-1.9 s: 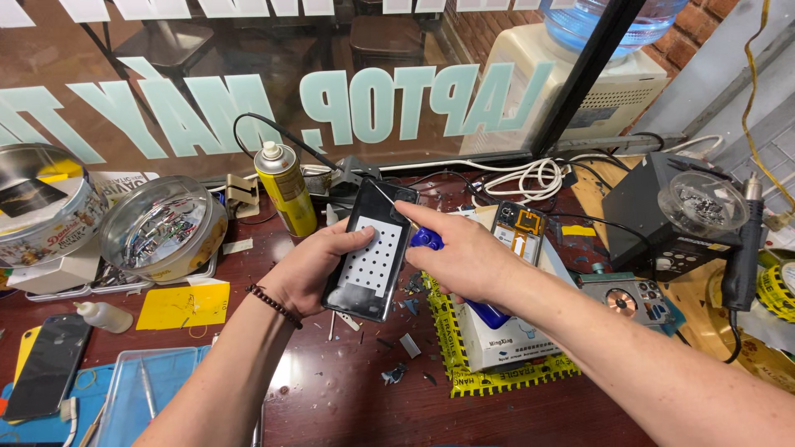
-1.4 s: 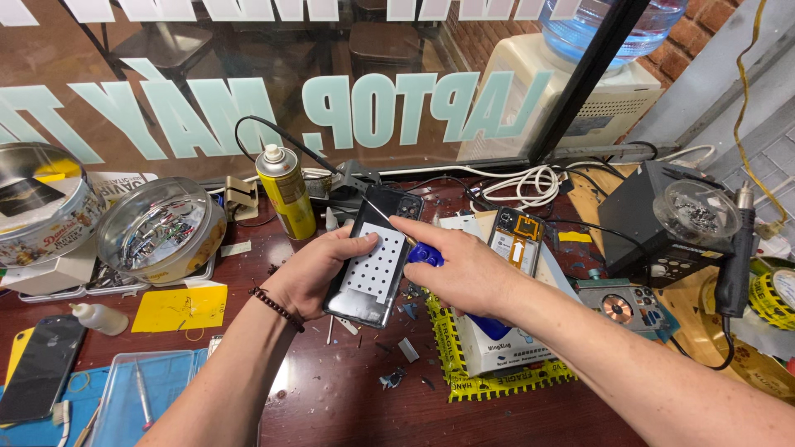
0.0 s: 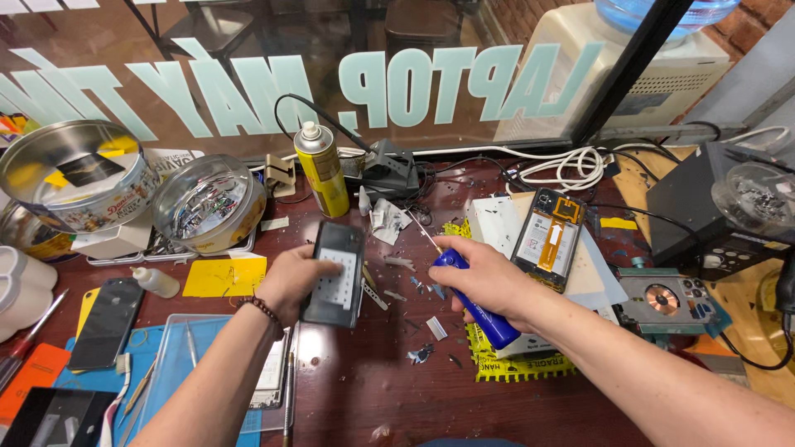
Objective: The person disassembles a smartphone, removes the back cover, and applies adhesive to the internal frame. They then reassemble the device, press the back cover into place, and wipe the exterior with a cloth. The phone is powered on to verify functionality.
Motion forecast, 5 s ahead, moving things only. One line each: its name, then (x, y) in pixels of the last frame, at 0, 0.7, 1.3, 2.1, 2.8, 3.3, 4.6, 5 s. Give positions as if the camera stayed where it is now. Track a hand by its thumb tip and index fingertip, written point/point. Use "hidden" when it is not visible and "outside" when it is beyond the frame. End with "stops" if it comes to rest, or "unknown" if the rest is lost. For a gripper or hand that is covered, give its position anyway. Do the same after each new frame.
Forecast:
dark blue phone back cover: (335, 273) (312, 274) stops
blue rotary glue remover tool: (473, 296) (496, 345) (502, 332) (510, 296) (504, 295) (470, 306) (475, 324) (465, 322)
left hand: (338, 269)/(343, 260) (302, 266)/(286, 252) (411, 225)/(426, 233) (418, 219)/(428, 218) (425, 218)/(435, 220) (419, 233)/(421, 228) (443, 257)/(451, 257) (429, 247)/(432, 246)
right hand: (430, 278)/(430, 245) (453, 327)/(448, 292) (441, 295)/(438, 270) (443, 266)/(436, 260) (451, 275)/(455, 265) (439, 263)/(438, 273) (448, 303)/(460, 299) (444, 297)/(452, 289)

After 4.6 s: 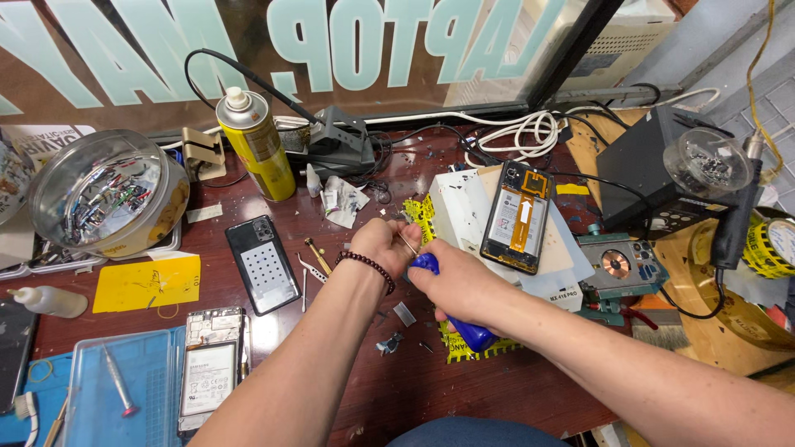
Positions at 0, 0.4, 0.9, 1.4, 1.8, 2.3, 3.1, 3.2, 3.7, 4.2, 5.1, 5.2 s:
dark blue phone back cover: (262, 263) (262, 263) (262, 263) (262, 263) (262, 263) (262, 263) (262, 263) (262, 263) (251, 252) (323, 230) (572, 162) (605, 166)
blue rotary glue remover tool: (452, 302) (450, 307) (440, 315) (460, 313) (451, 321) (450, 316) (368, 337) (373, 341) stops
left hand: (396, 222)/(404, 221) (380, 212)/(384, 211) (363, 205)/(370, 205) (367, 239)/(360, 243) (379, 264)/(386, 257) (353, 224)/(356, 231) (382, 295)/(354, 290) (383, 304)/(352, 292) (279, 262)/(239, 256) (275, 228)/(295, 210) (381, 149)/(400, 136) (406, 159)/(414, 139)
right hand: (410, 273)/(420, 266) (405, 266)/(412, 256) (397, 282)/(408, 266) (405, 277)/(411, 249) (407, 296)/(407, 265) (402, 298)/(397, 263) (399, 312)/(393, 276) (404, 316)/(396, 283) (427, 304)/(414, 277) (443, 220)/(426, 205) (463, 203)/(444, 199) (464, 200)/(449, 197)

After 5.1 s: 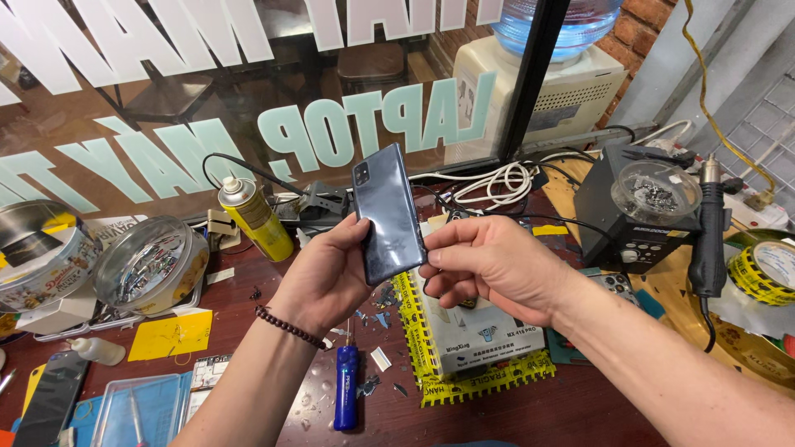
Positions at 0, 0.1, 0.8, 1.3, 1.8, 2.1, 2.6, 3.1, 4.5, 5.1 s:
dark blue phone back cover: (389, 214) (392, 214) (408, 196) (381, 205) (387, 199) (390, 207) (392, 196) (395, 204) (382, 257) (391, 258)
left hand: (365, 214)/(383, 202) (383, 220)/(393, 203) (406, 217)/(412, 175) (397, 216)/(401, 209) (396, 218)/(407, 206) (401, 223)/(419, 210) (404, 218)/(413, 205) (400, 221)/(412, 206) (395, 266)/(388, 266) (408, 272)/(396, 265)
right hand: (434, 254)/(421, 252) (432, 251)/(423, 250) (450, 261)/(445, 264) (445, 217)/(433, 204) (454, 233)/(444, 231) (450, 236)/(441, 237) (452, 243)/(447, 242) (456, 236)/(443, 236) (526, 264)/(522, 265) (480, 237)/(476, 228)

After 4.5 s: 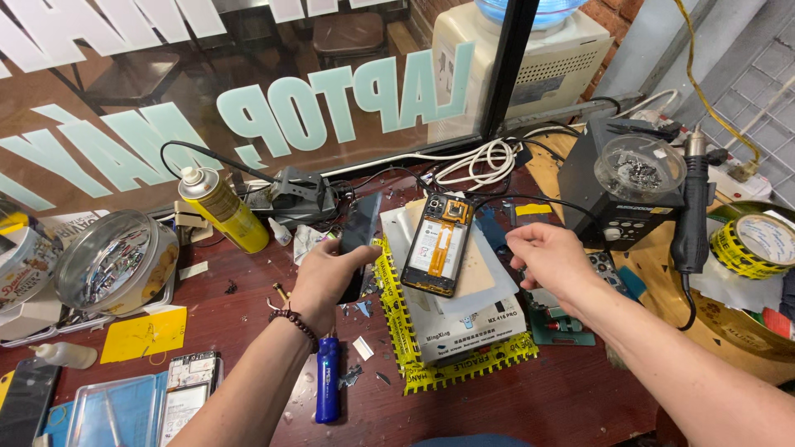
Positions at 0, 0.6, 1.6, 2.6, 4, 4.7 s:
dark blue phone back cover: (359, 242) (369, 243) (289, 311) (259, 323) stops
yellow adhesive tube: hidden hidden hidden hidden outside (187, 247)
left hand: (376, 250)/(369, 250) (389, 255)/(377, 249) (315, 327)/(283, 313) (242, 261)/(244, 272) outside (132, 263)/(151, 262)
right hand: (510, 242)/(506, 243) (463, 216)/(458, 208) (404, 274)/(398, 270) (265, 294)/(263, 285) (52, 285)/(85, 303) (207, 233)/(206, 233)

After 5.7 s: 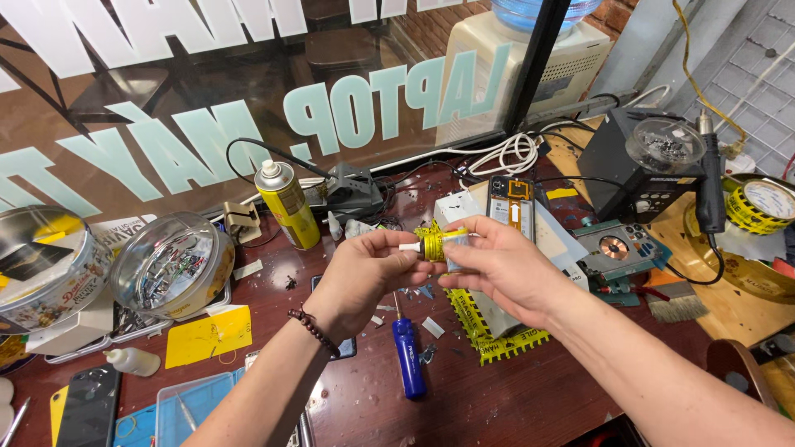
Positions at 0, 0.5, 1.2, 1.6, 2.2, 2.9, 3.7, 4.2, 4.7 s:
yellow adhesive tube: (442, 246) (461, 226) (446, 225) (459, 200) (482, 194) (481, 183) (463, 189) (466, 188) (470, 191)
small white adhesive tube cap: (409, 247) (459, 224) hidden hidden (229, 341) (239, 351) (239, 351) hidden hidden
left hand: (411, 250)/(417, 246) (422, 223)/(430, 257) (403, 224)/(414, 250) (324, 247)/(336, 262) (221, 340)/(218, 342) (455, 241)/(427, 226) (482, 264)/(436, 237) stops
right hand: (452, 246)/(440, 237) (469, 239)/(451, 220) (454, 236)/(433, 221) (464, 214)/(448, 194) (487, 199)/(472, 187) (481, 191)/(474, 179) (465, 195)/(460, 184) (466, 194)/(461, 186) (471, 197)/(463, 189)

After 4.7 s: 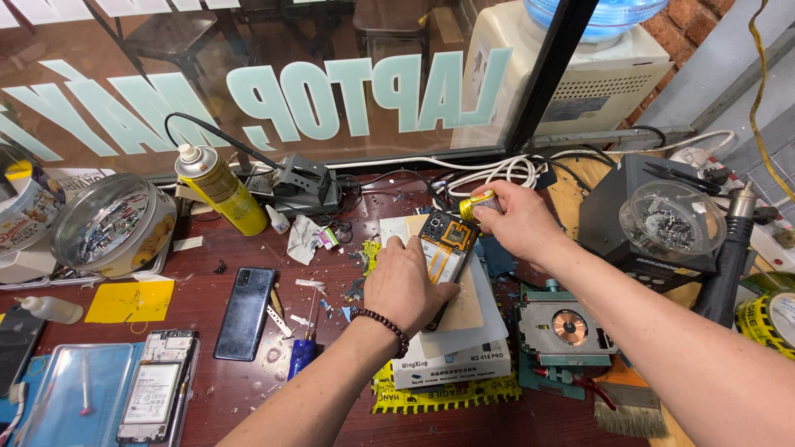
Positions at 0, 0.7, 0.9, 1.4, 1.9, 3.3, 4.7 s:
yellow adhesive tube: (477, 205) (487, 213) (491, 213) (494, 216) (504, 219) (505, 233) (494, 243)
left hand: (455, 294)/(416, 252) (452, 293)/(413, 253) (453, 292)/(413, 254) (452, 292)/(413, 253) (452, 291)/(413, 252) (418, 274)/(417, 235) (429, 255)/(427, 221)
right hand: (476, 212)/(471, 201) (486, 217)/(480, 206) (488, 217)/(482, 206) (494, 219)/(487, 206) (503, 223)/(496, 211) (502, 240)/(509, 224) (490, 248)/(500, 235)

